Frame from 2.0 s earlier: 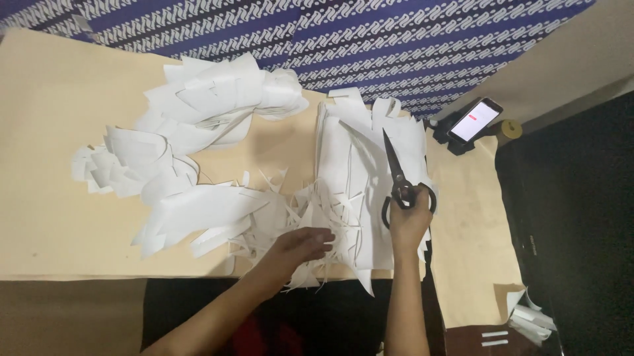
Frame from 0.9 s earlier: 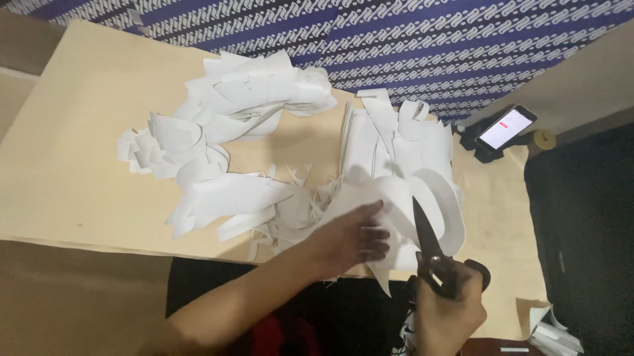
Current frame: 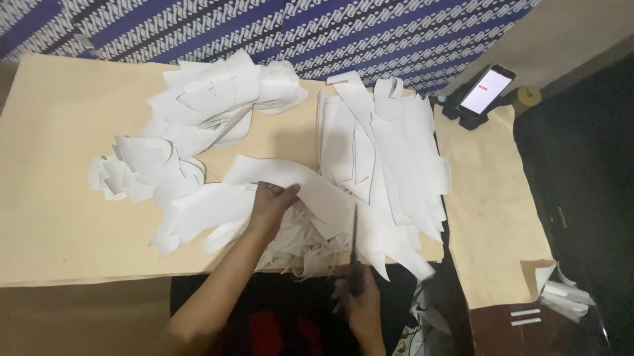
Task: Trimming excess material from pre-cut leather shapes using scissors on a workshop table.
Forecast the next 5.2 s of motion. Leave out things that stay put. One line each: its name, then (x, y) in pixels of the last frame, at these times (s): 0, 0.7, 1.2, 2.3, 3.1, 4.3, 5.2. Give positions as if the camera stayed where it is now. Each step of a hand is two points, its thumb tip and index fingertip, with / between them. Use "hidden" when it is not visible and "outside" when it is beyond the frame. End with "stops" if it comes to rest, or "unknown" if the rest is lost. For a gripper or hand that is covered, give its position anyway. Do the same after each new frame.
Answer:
black scissors: (355, 262) (303, 275) (302, 254) (307, 263) stops
white leather piece with pointed tip: (297, 186) (288, 184) (283, 186) (281, 186) (277, 183) (277, 185) (266, 176)
left hand: (296, 182)/(285, 183) (286, 194)/(287, 176) (288, 205)/(285, 180) (290, 209)/(290, 179) stops
right hand: (340, 282)/(342, 269) (299, 284)/(288, 286) (296, 272)/(292, 259) (315, 259)/(308, 248) (299, 270)/(295, 266) (297, 271)/(297, 278) (298, 272)/(297, 279)

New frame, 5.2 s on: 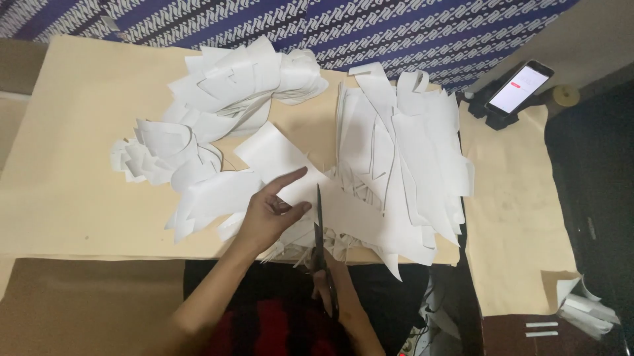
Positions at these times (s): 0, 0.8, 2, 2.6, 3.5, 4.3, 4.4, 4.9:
black scissors: (321, 252) (323, 251) (325, 246) (324, 245) (328, 255) (329, 260) (330, 261) (330, 265)
white leather piece with pointed tip: (285, 166) (289, 172) (289, 174) (292, 183) (305, 196) (311, 203) stops
left hand: (308, 205)/(308, 173) (310, 208)/(308, 175) (313, 207)/(309, 171) (312, 206)/(297, 167) (319, 211)/(308, 174) stops
right hand: (312, 264)/(310, 271) (311, 258)/(311, 271) (316, 260)/(317, 269) (323, 270)/(307, 261) (321, 272)/(311, 241) (321, 275)/(312, 264) (323, 286)/(314, 263) (315, 273)/(317, 284)

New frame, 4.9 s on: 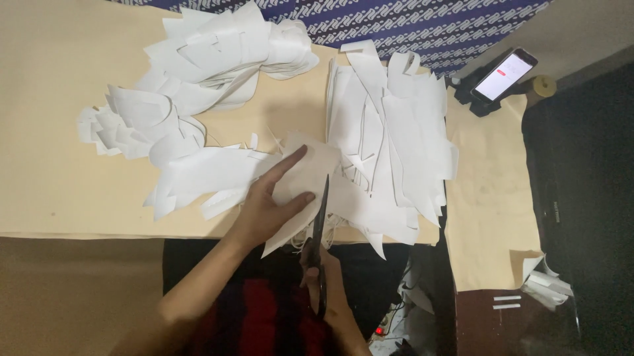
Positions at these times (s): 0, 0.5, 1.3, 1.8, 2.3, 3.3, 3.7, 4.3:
black scissors: (317, 245) (316, 243) (316, 243) (318, 242) (318, 240) (321, 239) (341, 225) (383, 234)
white leather piece with pointed tip: (305, 184) (301, 184) (297, 190) (297, 201) (296, 202) (296, 204) (299, 219) (311, 196)
left hand: (311, 195)/(304, 150) (307, 197)/(303, 148) (303, 207)/(304, 148) (304, 220)/(314, 162) (303, 220)/(311, 163) (306, 222)/(314, 166) (292, 251)/(307, 174) (300, 235)/(311, 224)
right hand: (302, 253)/(303, 263) (309, 263)/(305, 266) (311, 263)/(307, 269) (310, 260)/(303, 251) (305, 248)/(306, 263) (310, 248)/(305, 255) (331, 238)/(316, 252) (334, 225)/(348, 232)

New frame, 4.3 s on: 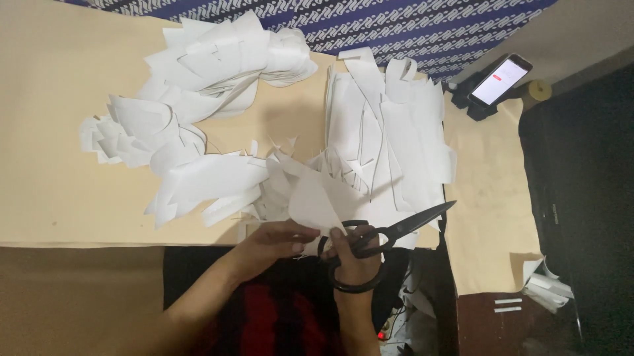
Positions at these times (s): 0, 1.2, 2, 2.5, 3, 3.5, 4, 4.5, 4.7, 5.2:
black scissors: (384, 237) (318, 248) (319, 247) (319, 248) (321, 249) (321, 249) (323, 249) (322, 247) stops
white leather piece with pointed tip: (312, 201) (294, 148) (293, 147) (294, 151) (296, 156) (299, 174) (301, 180) (299, 180) (299, 189) (308, 200)
left hand: (302, 240)/(312, 228) (305, 197)/(306, 164) (307, 196)/(307, 163) (307, 199)/(307, 165) (310, 206)/(310, 168) (308, 197)/(306, 163) (312, 204)/(311, 169) (302, 188)/(304, 179) (306, 194)/(306, 167) (318, 208)/(316, 179)
right hand: (335, 229)/(349, 237) (318, 266)/(298, 246) (321, 263)/(303, 254) (305, 258)/(309, 260) (308, 260)/(308, 266) (316, 272)/(303, 250) (306, 263)/(311, 252) (313, 257)/(311, 261) (323, 269)/(307, 248) (326, 271)/(312, 232)

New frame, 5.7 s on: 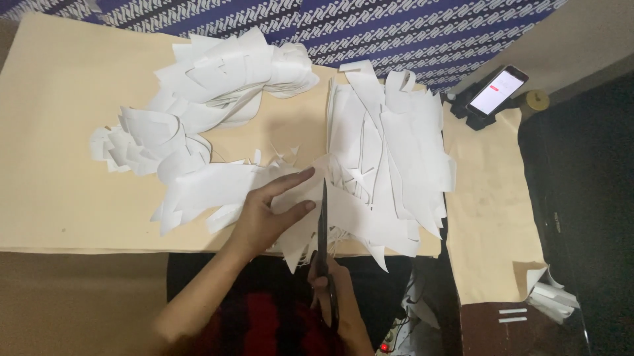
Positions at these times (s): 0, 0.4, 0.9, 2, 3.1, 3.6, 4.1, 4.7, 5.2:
black scissors: (323, 254) (324, 254) (326, 254) (342, 254) (365, 272) (352, 268) (345, 269) (340, 281) (331, 282)
white leather piece with pointed tip: (302, 210) (303, 218) (303, 219) (287, 211) hidden hidden hidden hidden hidden
white leather strip: (367, 221) (367, 221) (367, 221) (367, 221) (339, 207) (325, 200) (313, 191) (327, 184) (340, 173)
left hand: (312, 205)/(312, 172) (321, 220)/(317, 179) (319, 218)/(320, 178) (295, 205)/(284, 159) (304, 189)/(309, 189) (309, 200)/(272, 175) (282, 166)/(257, 147) (315, 172)/(321, 150) (340, 193)/(333, 150)
right hand: (310, 269)/(312, 277) (314, 271)/(307, 256) (319, 266)/(317, 273) (333, 262)/(329, 277) (361, 277)/(343, 291) (344, 286)/(338, 285) (330, 293)/(329, 298) (326, 300)/(323, 280) (335, 310)/(305, 283)

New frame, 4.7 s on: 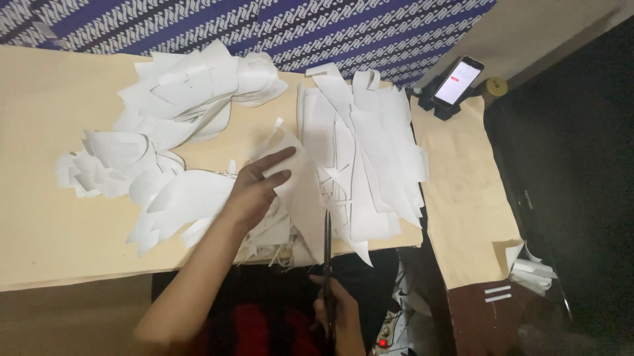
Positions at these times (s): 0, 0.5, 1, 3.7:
black scissors: (328, 279) (316, 279) (317, 270) hidden
white leather strip: (300, 183) (309, 170) (306, 186) (297, 202)
left hand: (289, 173)/(293, 151) (312, 189)/(302, 149) (310, 214)/(300, 172) (314, 249)/(321, 192)
right hand: (316, 299)/(311, 279) (320, 305)/(291, 283) (302, 271)/(280, 264) unknown

